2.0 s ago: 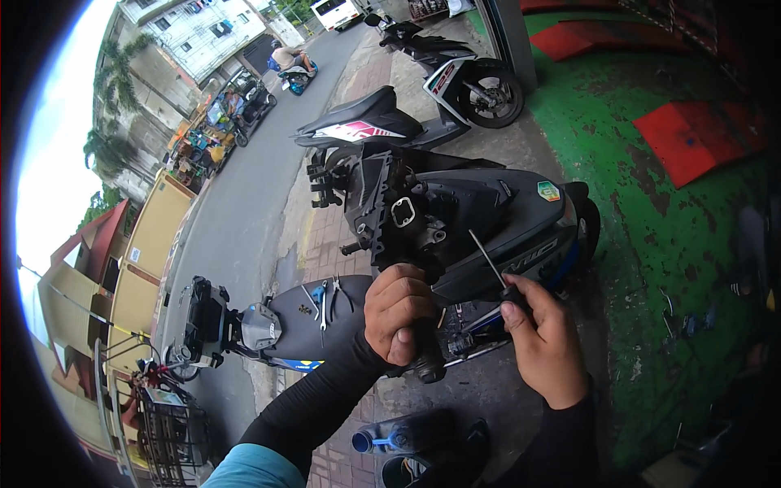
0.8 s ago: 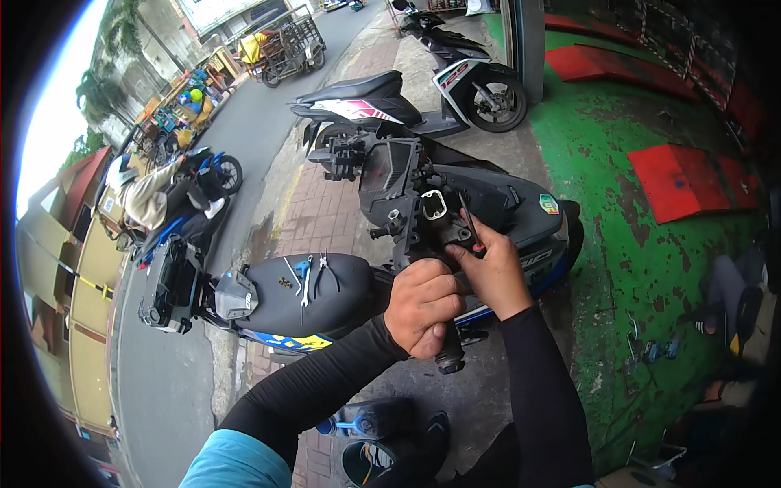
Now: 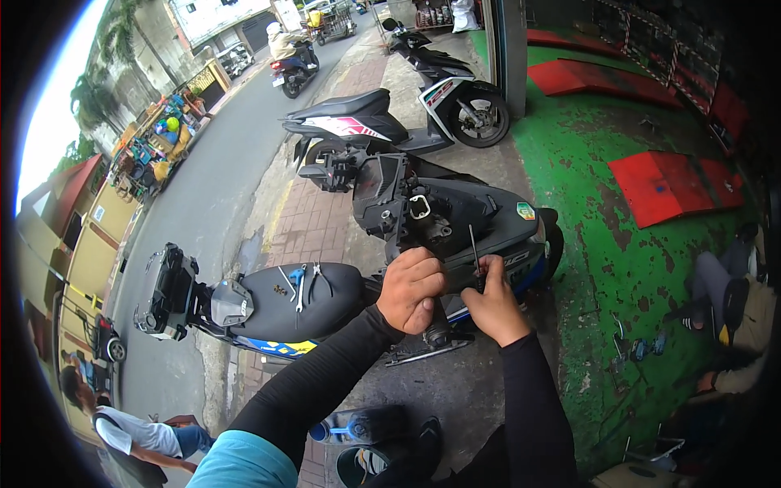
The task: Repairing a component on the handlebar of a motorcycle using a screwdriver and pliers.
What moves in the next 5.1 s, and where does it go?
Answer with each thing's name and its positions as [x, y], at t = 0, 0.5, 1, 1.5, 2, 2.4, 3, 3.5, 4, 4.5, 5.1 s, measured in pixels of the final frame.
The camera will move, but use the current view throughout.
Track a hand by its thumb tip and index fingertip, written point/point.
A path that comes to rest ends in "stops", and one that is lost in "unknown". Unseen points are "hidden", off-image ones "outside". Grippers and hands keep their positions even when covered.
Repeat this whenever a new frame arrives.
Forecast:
red-handled screwdriver: [478, 273] [455, 291] [454, 267] [455, 259] [452, 292] [458, 289] [470, 286] [474, 267] [473, 260] [468, 247] [468, 235]
black motorcycle handlebar: [397, 205] [399, 200] [399, 189] stops
left hand: [439, 307]/[438, 290] [433, 293]/[429, 274] [421, 248]/[423, 226] [435, 237]/[435, 212] [461, 281]/[471, 261] [455, 280]/[465, 275] [464, 274]/[473, 266] [472, 240]/[490, 206] [482, 236]/[487, 173] [473, 241]/[483, 186] [471, 242]/[474, 202]
right hand: [465, 285]/[482, 260] [457, 305]/[459, 285] [456, 280]/[455, 265] [464, 267]/[454, 253] [445, 271]/[456, 262] [522, 274]/[511, 241] [534, 271]/[531, 244] [472, 288]/[481, 263] [477, 278]/[480, 253] [471, 269]/[476, 252] [475, 259]/[479, 251]

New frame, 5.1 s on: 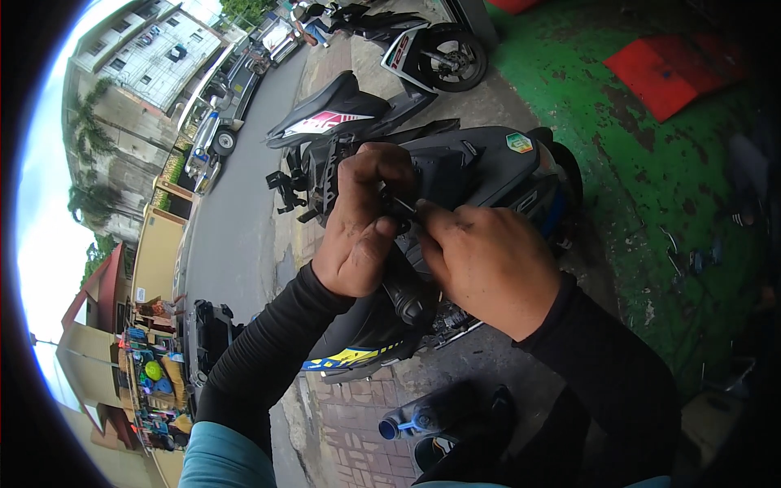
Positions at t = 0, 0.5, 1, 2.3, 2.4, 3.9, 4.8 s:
red-handled screwdriver: [414, 212] [572, 338] [605, 350] [570, 375] [568, 375] hidden [661, 398]
left hand: [390, 233]/[393, 170] [318, 301]/[298, 253] [318, 304]/[274, 244] [273, 252]/[258, 135] [267, 253]/[247, 138] [427, 389]/[430, 373] [473, 283]/[484, 281]
right hand: [432, 243]/[438, 228] [583, 347]/[580, 338] [612, 358]/[608, 374] [583, 382]/[571, 396] [582, 383]/[570, 395] [624, 456]/[627, 456] [649, 398]/[653, 397]

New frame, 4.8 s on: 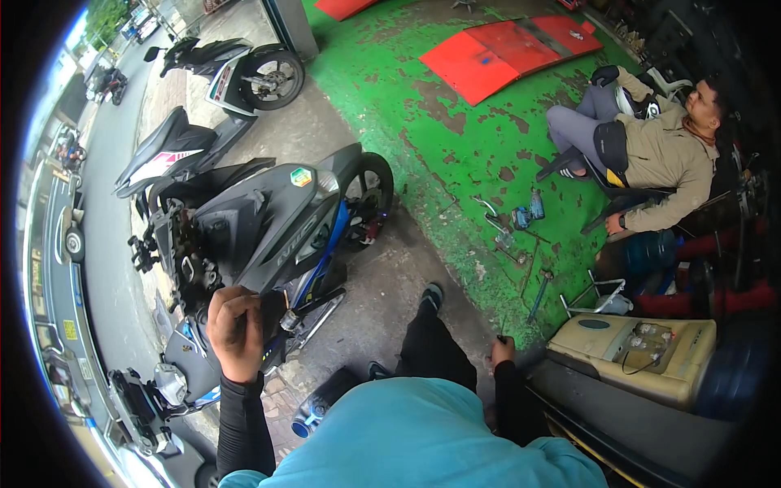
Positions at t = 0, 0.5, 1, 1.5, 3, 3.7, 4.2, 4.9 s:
red-handled screwdriver: [502, 338] [494, 270] [515, 286] [530, 276] [537, 269] [537, 269] hidden hidden
silver locking pliers: [495, 222] [495, 222] [495, 222] [495, 222] [495, 222] [476, 220] [355, 239] [225, 355]
black motorcycle handlebar: [178, 259] [178, 259] [178, 259] [178, 259] [178, 259] [178, 259] [178, 259] [197, 265]
left hand: [252, 307]/[253, 306] [320, 321]/[321, 316] [351, 303]/[350, 297] [412, 288]/[410, 281] [430, 303]/[421, 295] [442, 278]/[434, 271] [374, 234]/[382, 238] [247, 350]/[240, 356]
right hand: [492, 340]/[499, 337] [491, 278]/[492, 284] [507, 293]/[504, 302] [525, 281]/[528, 284] [499, 233]/[498, 237] [478, 227]/[478, 232] [421, 248]/[417, 240] [303, 169]/[299, 179]

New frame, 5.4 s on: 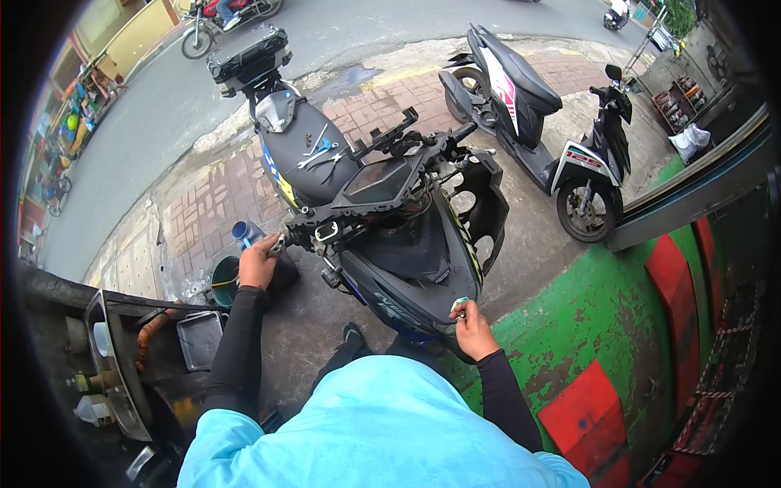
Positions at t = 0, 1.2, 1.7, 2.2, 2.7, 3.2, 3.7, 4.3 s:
silver locking pliers: [278, 245] [340, 304] [349, 301] [339, 276] [346, 281] [359, 253] [370, 242] [373, 237]
left hand: [280, 250]/[277, 232] [348, 311]/[353, 284] [352, 306]/[355, 290] [349, 283]/[344, 273] [358, 291]/[352, 284] [371, 263]/[371, 260] [380, 249]/[381, 239] [380, 241]/[378, 240]
right hand: [463, 319]/[461, 313] [359, 294]/[361, 287] [364, 292]/[363, 290] [388, 232]/[379, 228] [359, 225]/[373, 226] [384, 229]/[388, 228] [404, 230]/[393, 227] [394, 222]/[401, 225]

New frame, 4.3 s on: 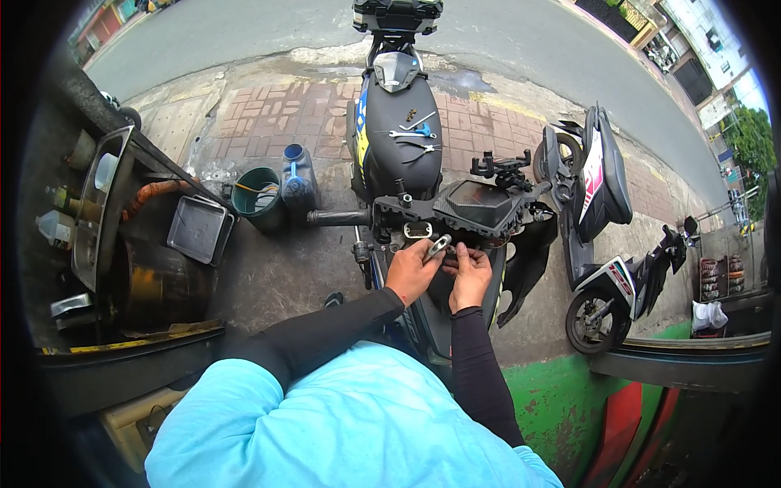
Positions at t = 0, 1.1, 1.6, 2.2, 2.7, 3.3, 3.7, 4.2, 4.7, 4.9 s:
silver locking pliers: [437, 248] [438, 251] [436, 252] [435, 260] [447, 263] [451, 268] [454, 260] [450, 263] [388, 278] [342, 253]
left hand: [439, 254]/[436, 252] [442, 259]/[439, 252] [442, 262]/[439, 254] [438, 266]/[438, 242] [443, 270]/[447, 239] [442, 282]/[446, 244] [447, 278]/[443, 238] [447, 280]/[439, 240] [396, 293]/[399, 273] [356, 262]/[359, 248]
right hand: [460, 244]/[463, 250] [457, 250]/[452, 250] [456, 251]/[453, 252] [450, 245]/[449, 244] [453, 242]/[451, 242] [450, 243]/[447, 243] [451, 237]/[447, 235] [447, 236]/[444, 235] [440, 231]/[436, 240] [444, 229]/[439, 243]

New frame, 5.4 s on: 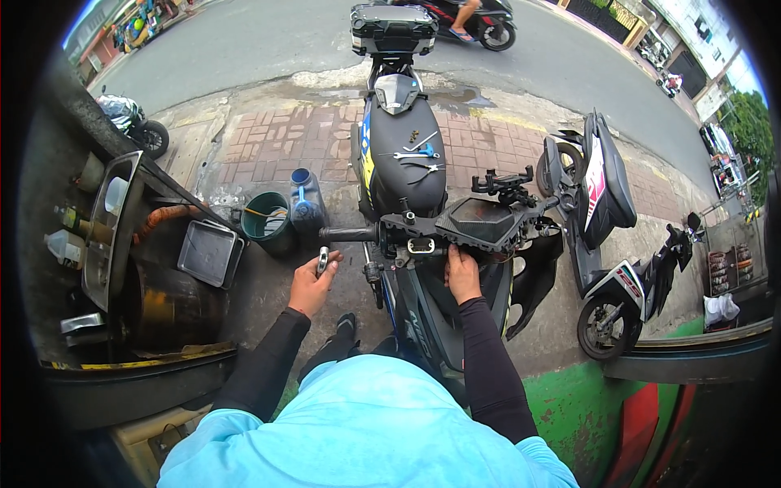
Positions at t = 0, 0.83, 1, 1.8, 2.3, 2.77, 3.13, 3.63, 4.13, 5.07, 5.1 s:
silver locking pliers: [322, 260] [284, 282] [277, 289] [275, 294] stops
left hand: [335, 263]/[337, 254] [294, 285]/[293, 279] [286, 292]/[286, 287] [282, 297]/[280, 296] stops

